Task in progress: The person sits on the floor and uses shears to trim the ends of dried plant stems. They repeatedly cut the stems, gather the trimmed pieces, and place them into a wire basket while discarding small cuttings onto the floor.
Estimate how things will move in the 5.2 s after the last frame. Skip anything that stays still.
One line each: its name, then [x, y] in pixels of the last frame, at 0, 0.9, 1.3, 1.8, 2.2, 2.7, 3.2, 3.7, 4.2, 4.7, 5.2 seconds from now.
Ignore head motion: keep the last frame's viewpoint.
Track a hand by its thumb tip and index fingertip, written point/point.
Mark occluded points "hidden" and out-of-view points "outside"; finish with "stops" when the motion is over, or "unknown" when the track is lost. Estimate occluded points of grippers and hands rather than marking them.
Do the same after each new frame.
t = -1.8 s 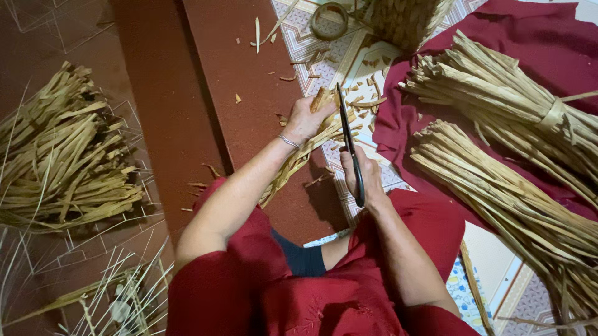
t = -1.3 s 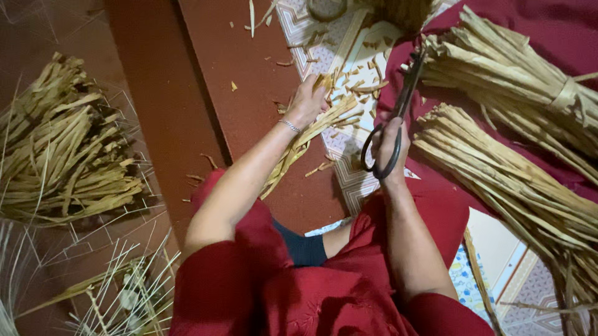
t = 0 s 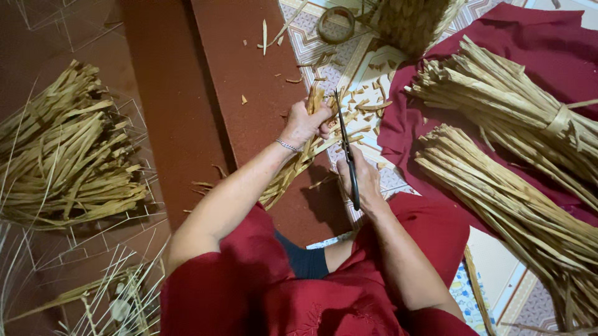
black metal shears: [349, 152] [349, 151] [353, 147] [411, 127] [392, 131] [349, 152] [347, 153] [387, 137] [374, 139] [349, 152] [344, 154]
small bunch of dried plant stems: [295, 151] [296, 152] [299, 152] [305, 138] [301, 140] [297, 154] [300, 154] [285, 136] [292, 141] [293, 151] [295, 153]
left hand: [329, 110]/[327, 109] [334, 111]/[331, 115] [334, 111]/[332, 116] [353, 122]/[347, 106] [347, 111]/[341, 112] [332, 113]/[330, 112] [335, 115]/[332, 117] [313, 88]/[311, 84] [326, 101]/[318, 103] [321, 108]/[318, 107] [326, 111]/[321, 112]
right hand: [341, 161]/[348, 145] [342, 159]/[349, 143] [348, 155]/[350, 150] [415, 125]/[396, 123] [386, 129]/[379, 132] [342, 162]/[351, 142] [342, 161]/[348, 147] [383, 137]/[372, 140] [372, 139]/[362, 143] [345, 158]/[345, 150] [339, 160]/[342, 151]

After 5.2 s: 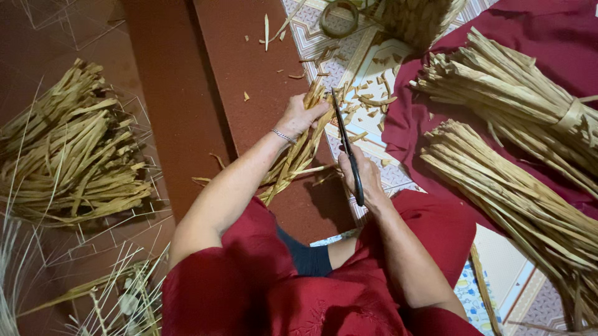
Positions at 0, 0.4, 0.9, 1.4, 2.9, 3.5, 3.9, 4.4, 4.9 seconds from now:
black metal shears: [348, 149] [350, 148] [427, 126] [405, 124] [384, 133] [359, 146] [351, 152] [374, 140] [377, 129]
left hand: [328, 106]/[323, 107] [328, 104]/[324, 105] [357, 147]/[354, 129] [353, 123]/[351, 116] [329, 105]/[322, 96] [328, 107]/[325, 104] [337, 116]/[331, 115] [326, 103]/[320, 104] [326, 102]/[320, 98]
right hand: [342, 155]/[345, 146] [347, 154]/[348, 149] [436, 122]/[411, 120] [400, 127]/[389, 131] [386, 132]/[371, 135] [356, 153]/[358, 141] [347, 161]/[349, 148] [369, 143]/[361, 143] [376, 130]/[365, 133]

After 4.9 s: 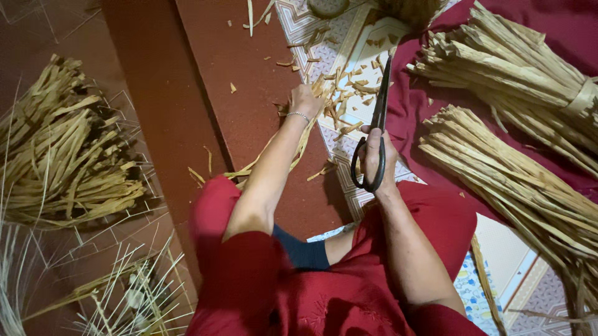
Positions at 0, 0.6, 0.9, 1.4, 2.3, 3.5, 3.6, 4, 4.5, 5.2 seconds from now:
black metal shears: [377, 129] [352, 146] [349, 153] [348, 155] [379, 132] [345, 159] [345, 159] [358, 153] [380, 131] [389, 133]
small bunch of dried plant stems: [296, 135] [296, 148] [296, 152] [296, 154] [297, 138] [293, 155] [293, 155] [295, 152] [291, 142] [316, 157]
left hand: [324, 95]/[317, 91] [332, 105]/[329, 101] [330, 108]/[326, 108] [331, 108]/[329, 106] [328, 102]/[322, 95] [326, 115]/[324, 108] [327, 116]/[324, 111] [324, 111]/[323, 111] [321, 112]/[315, 105] [357, 134]/[355, 118]
right hand: [375, 130]/[363, 132] [349, 152]/[348, 145] [345, 159]/[348, 147] [343, 161]/[350, 145] [377, 131]/[366, 134] [340, 168]/[344, 153] [340, 167]/[344, 153] [354, 156]/[352, 154] [378, 133]/[366, 134] [359, 147]/[375, 123]

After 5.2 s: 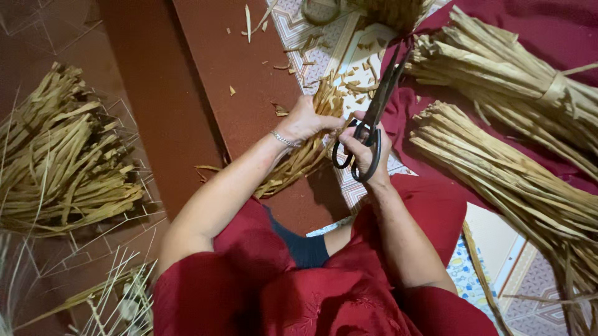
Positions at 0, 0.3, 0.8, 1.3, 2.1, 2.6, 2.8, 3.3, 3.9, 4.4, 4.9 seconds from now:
black metal shears: [371, 121] [363, 123] [322, 176] [326, 169] [338, 158] [341, 172] [341, 172] [341, 172] [341, 172] [341, 172] [345, 155]
small bunch of dried plant stems: [305, 147] [298, 155] [275, 162] [272, 161] [280, 124] [286, 96] [282, 81] [289, 121] [328, 139] [303, 131] [284, 116]
left hand: [342, 123]/[340, 109] [336, 127]/[336, 122] [308, 126]/[306, 123] [300, 122]/[298, 116] unknown
right hand: [344, 136]/[358, 114] [337, 141]/[351, 119] [318, 190]/[314, 169] [321, 179]/[318, 167] [335, 172]/[346, 156] [258, 169]/[259, 145] [300, 148]/[293, 130] [358, 130]/[365, 117] [368, 125]/[355, 117] [363, 126]/[364, 107] [355, 164]/[357, 156]

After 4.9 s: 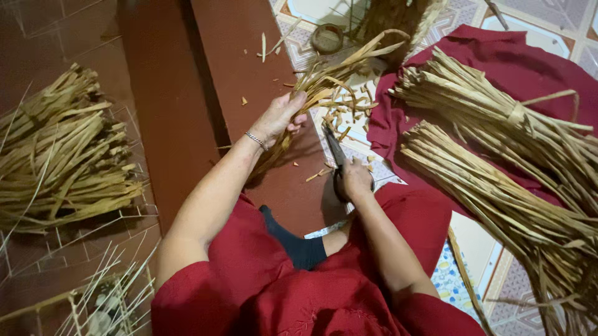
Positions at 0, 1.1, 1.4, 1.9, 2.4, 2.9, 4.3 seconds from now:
black metal shears: [339, 161] [347, 159] [344, 149] [345, 142] [372, 148] [377, 143] [377, 145]
small bunch of dried plant stems: [294, 110] [284, 118] [286, 122] [290, 122] [284, 114] [288, 114] [288, 119]
left hand: [304, 94]/[309, 102] [305, 102]/[299, 90] [311, 109]/[307, 94] [317, 113]/[309, 98] [300, 103]/[301, 104] [298, 106]/[299, 112] [302, 110]/[302, 115]
right hand: [348, 171]/[350, 164] [342, 184]/[354, 155] [338, 168]/[350, 140] [341, 159]/[347, 141] [371, 155]/[362, 145] [378, 155]/[366, 139] [372, 154]/[366, 152]

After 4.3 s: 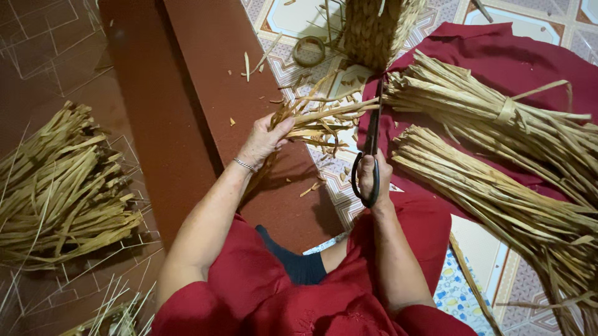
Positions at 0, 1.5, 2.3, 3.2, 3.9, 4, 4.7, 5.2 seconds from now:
black metal shears: [371, 147] [371, 147] [363, 148] [355, 156] [343, 169] [327, 175] [327, 165] [337, 159]
small bunch of dried plant stems: [278, 131] [275, 129] [275, 130] [280, 131] [261, 121] [257, 120] [240, 120] [241, 121]
left hand: [291, 120]/[293, 125] [289, 118]/[290, 119] [289, 120]/[291, 119] [295, 126]/[297, 116] [267, 102]/[269, 109] [263, 98]/[265, 109] [240, 96]/[244, 104] [246, 100]/[247, 111]
right hand: [367, 156]/[361, 155] [366, 157]/[363, 154] [364, 161]/[357, 147] [369, 159]/[341, 154] [351, 180]/[331, 164] [338, 185]/[316, 172] [339, 168]/[315, 158] [336, 167]/[328, 157]

